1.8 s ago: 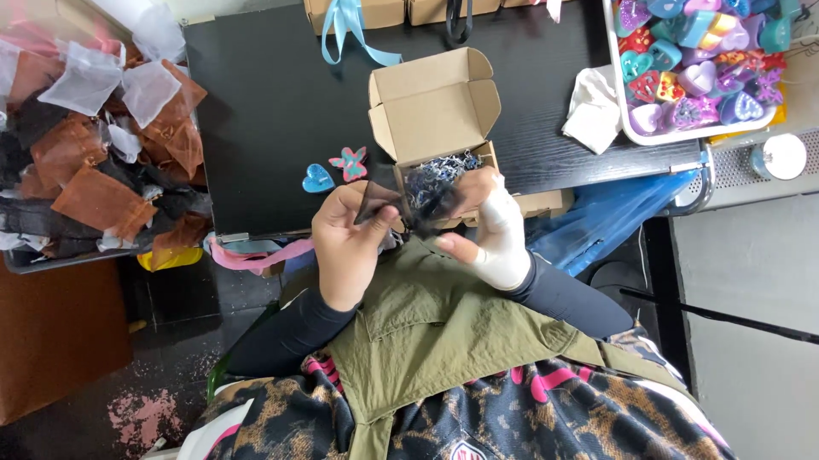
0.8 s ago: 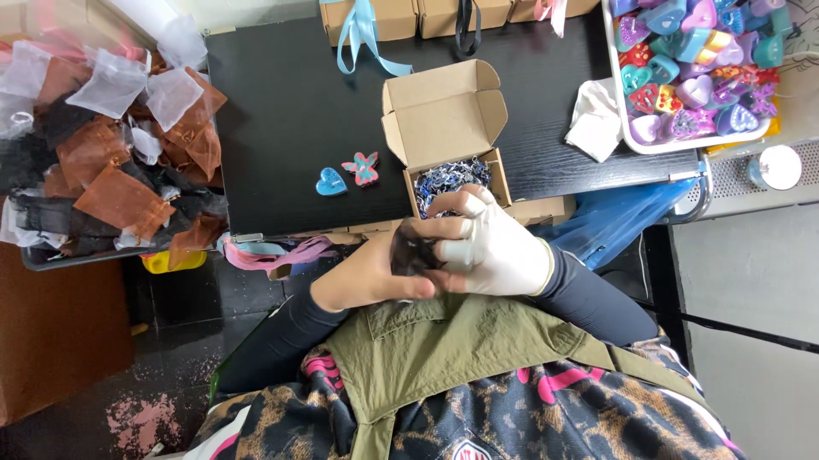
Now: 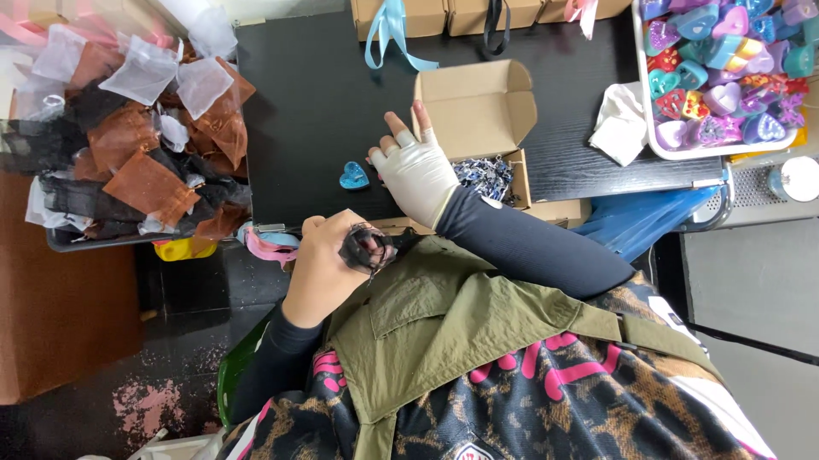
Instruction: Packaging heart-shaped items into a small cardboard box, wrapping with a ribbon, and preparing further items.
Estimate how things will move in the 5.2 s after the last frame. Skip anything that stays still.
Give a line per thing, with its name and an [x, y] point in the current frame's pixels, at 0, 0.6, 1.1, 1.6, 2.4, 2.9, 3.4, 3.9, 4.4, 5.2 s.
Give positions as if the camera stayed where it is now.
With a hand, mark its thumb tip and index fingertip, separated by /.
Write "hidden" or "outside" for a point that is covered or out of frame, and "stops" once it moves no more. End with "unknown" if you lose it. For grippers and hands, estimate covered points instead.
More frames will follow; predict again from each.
black organza pouch: [366, 248] [404, 234] [437, 235] [449, 234] [456, 235] [456, 255] [440, 244] [437, 258] [468, 217] [460, 188]
pink and teal angel figure: [413, 205] [434, 233] [463, 241] [452, 236] [446, 233] [441, 263] [422, 248] [420, 264] [452, 222] [447, 190]
left hand: [381, 250]/[368, 240] [412, 235]/[400, 221] [432, 244]/[425, 218] [440, 250]/[431, 219] [467, 279]/[445, 223] [437, 224]/[443, 239] [413, 198]/[439, 210] [401, 195]/[424, 205] [419, 202]/[419, 180] [446, 226]/[438, 221]
right hand: [385, 179]/[373, 148] [440, 255]/[432, 202] [467, 276]/[462, 215] [454, 275]/[455, 216] [459, 264]/[478, 244] [466, 264]/[480, 249] [461, 252]/[478, 240] [484, 314]/[502, 295] [460, 229]/[466, 208] [454, 180]/[475, 165]

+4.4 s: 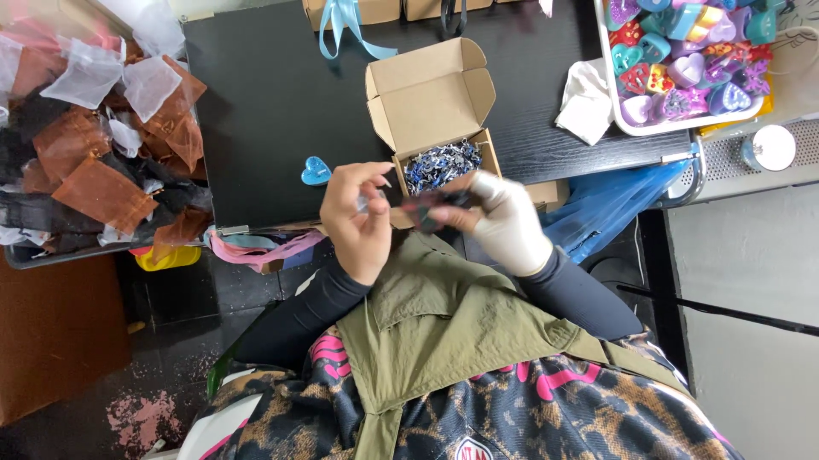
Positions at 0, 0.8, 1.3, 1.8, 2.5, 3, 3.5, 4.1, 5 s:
black organza pouch: [433, 207] [424, 176] [423, 175] [435, 173] stops
pink and teal angel figure: [426, 211] [415, 177] [418, 184] [427, 176] [426, 185] stops
blue heart: [316, 171] [316, 171] [316, 171] [316, 171] [337, 174] [451, 235] [450, 261] [470, 246] [445, 217]
white organza pouch: hidden hidden hidden hidden hidden hidden [399, 194] [419, 205] [419, 211]
left hand: [386, 194]/[386, 170] [423, 215]/[414, 210] [426, 215]/[416, 210] [354, 183]/[303, 149] [361, 185]/[327, 155] [457, 269]/[462, 213] [366, 195]/[362, 142] [418, 221]/[424, 182] [423, 228]/[441, 215]
right hand: [436, 217]/[441, 195] [428, 166]/[448, 149] [426, 175]/[444, 161] [444, 192]/[461, 169] [457, 216]/[470, 199] [466, 249]/[436, 185] [451, 287]/[430, 244] [473, 273]/[452, 229] [446, 244]/[473, 206]

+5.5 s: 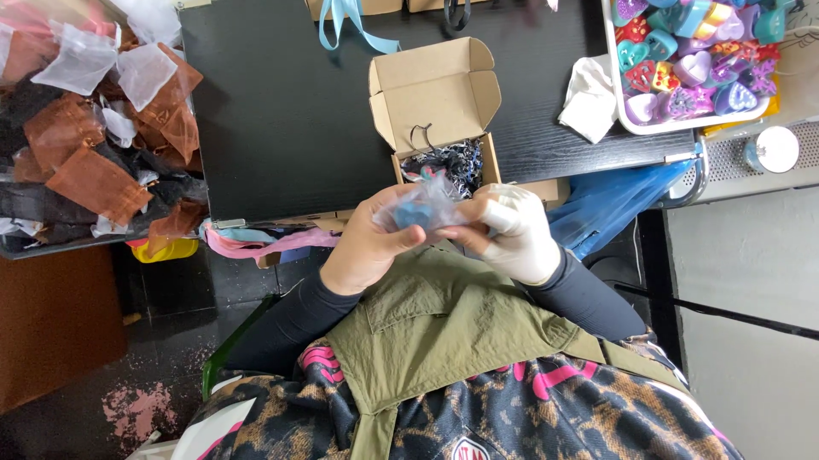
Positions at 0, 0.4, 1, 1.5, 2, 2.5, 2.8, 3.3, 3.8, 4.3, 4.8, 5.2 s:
blue heart: [412, 215] [412, 250] [412, 238] [479, 180] [458, 184] [448, 190] hidden hidden hidden [453, 176] stops
white organza pouch: [420, 210] [418, 232] [421, 237] [481, 171] [460, 175] [452, 180] [472, 177] [463, 176] [466, 176] [454, 173] stops
small cardboard box: [442, 151] [442, 151] [442, 151] [442, 151] [442, 151] [428, 161] [426, 147] stops
left hand: [422, 232]/[428, 192] [416, 206]/[434, 202] [395, 184]/[425, 181] [432, 192]/[420, 175] [426, 226]/[415, 220] [419, 228]/[410, 216] [457, 204]/[464, 172] [455, 193]/[459, 171] [459, 199]/[460, 172] [452, 191]/[469, 142] [427, 209]/[424, 189] [438, 229]/[425, 207]
right hand: [444, 245]/[461, 223] [438, 241]/[452, 219] [482, 269]/[482, 232] [491, 172]/[497, 166] [461, 175]/[480, 165] [445, 182]/[461, 166] [464, 198]/[494, 166] [457, 216]/[478, 192] [463, 211]/[473, 192] [440, 213]/[442, 202] [425, 234]/[432, 191] [455, 196]/[462, 150]

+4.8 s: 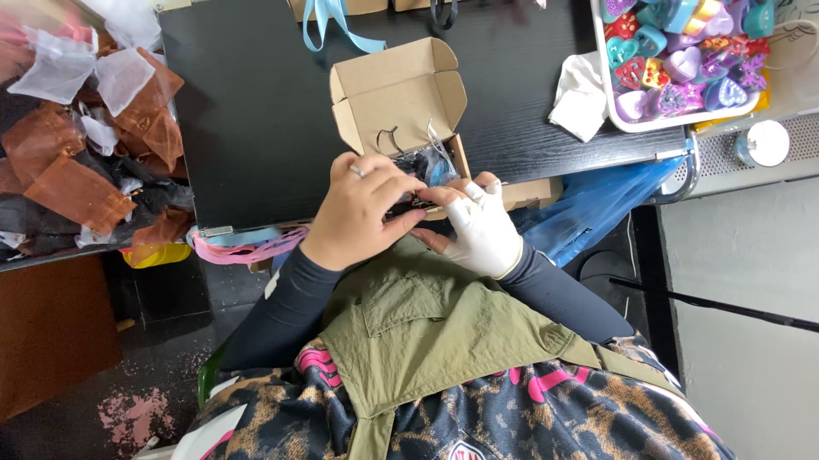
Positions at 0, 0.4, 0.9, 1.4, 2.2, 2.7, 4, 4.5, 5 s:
black organza pouch: [409, 166] [401, 169] [403, 173] [393, 183] [382, 209] hidden hidden hidden hidden
pink and teal angel figure: hidden hidden hidden [392, 187] [379, 209] hidden hidden hidden hidden
white organza pouch: [438, 166] [438, 166] [438, 166] [438, 180] [438, 202] hidden hidden hidden hidden
small cardboard box: [409, 151] [409, 151] [413, 160] [414, 166] [418, 204] [430, 210] [422, 210] [421, 211] [415, 214]
left hand: [420, 211]/[416, 191] [432, 231]/[419, 208] [422, 229]/[415, 214] [411, 221]/[340, 148] [401, 221]/[367, 162] [414, 239]/[389, 192] [401, 228]/[362, 153] [404, 231]/[389, 193] [393, 229]/[382, 189]
right hand: [420, 236]/[424, 193] [448, 198]/[455, 150] [447, 158]/[466, 157] [519, 135]/[485, 92] [466, 252]/[468, 150] [490, 232]/[476, 176] [483, 190]/[470, 152] [480, 192]/[466, 152] [468, 190]/[452, 158]

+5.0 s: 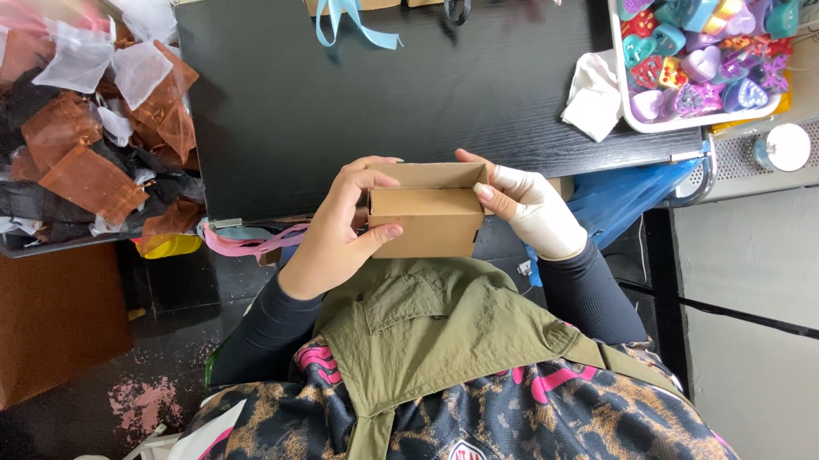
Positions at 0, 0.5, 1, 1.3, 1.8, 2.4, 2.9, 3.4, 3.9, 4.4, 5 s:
small cardboard box: [425, 212] [424, 215] [434, 217] [432, 215] [433, 227] [426, 229] [417, 194] [429, 160] [448, 120] stops
left hand: [401, 228]/[391, 187] [399, 233]/[393, 171] [412, 237]/[398, 162] [413, 236]/[393, 157] [407, 235]/[385, 152] [401, 219]/[390, 171] [390, 213]/[365, 198] [408, 211]/[428, 195] [208, 242]/[177, 251] [214, 252]/[202, 257] [194, 244]/[183, 252]
right hand: [477, 190]/[461, 158] [476, 198]/[459, 163] [490, 163]/[490, 199] [489, 164]/[486, 195] [480, 188]/[451, 179] [487, 205]/[450, 161] [458, 218]/[469, 174] [441, 220]/[430, 173] [448, 160]/[452, 137] stops

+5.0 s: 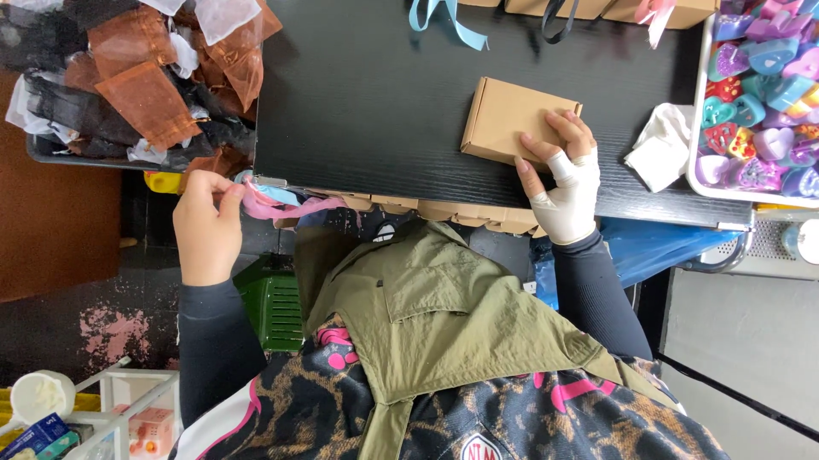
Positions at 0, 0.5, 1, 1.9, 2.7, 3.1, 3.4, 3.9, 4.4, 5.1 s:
small cardboard box: [520, 124] [520, 124] [520, 124] [520, 124] [520, 124] [520, 124] [520, 124] [522, 130] [445, 185] [438, 203]
pink satin ribbon: [271, 208] [272, 204] [257, 204] [370, 211] [490, 248] [476, 216] [448, 238] [468, 230] [421, 250] [507, 204]
left hand: [239, 185]/[226, 191] [253, 198]/[241, 198] [216, 163]/[208, 175] [436, 268]/[440, 257] [373, 221]/[383, 210] [262, 192]/[270, 179] [315, 210]/[322, 216] [430, 215]/[448, 208] [429, 183]/[441, 156] [437, 188]/[442, 130]
right hand: [518, 162]/[526, 143] [518, 161]/[525, 142] [519, 161]/[526, 142] [453, 252]/[440, 189] [646, 274]/[661, 273] [665, 234]/[683, 236] [587, 208]/[617, 154] [520, 187]/[578, 116] [545, 239]/[544, 146] [529, 207]/[536, 215]

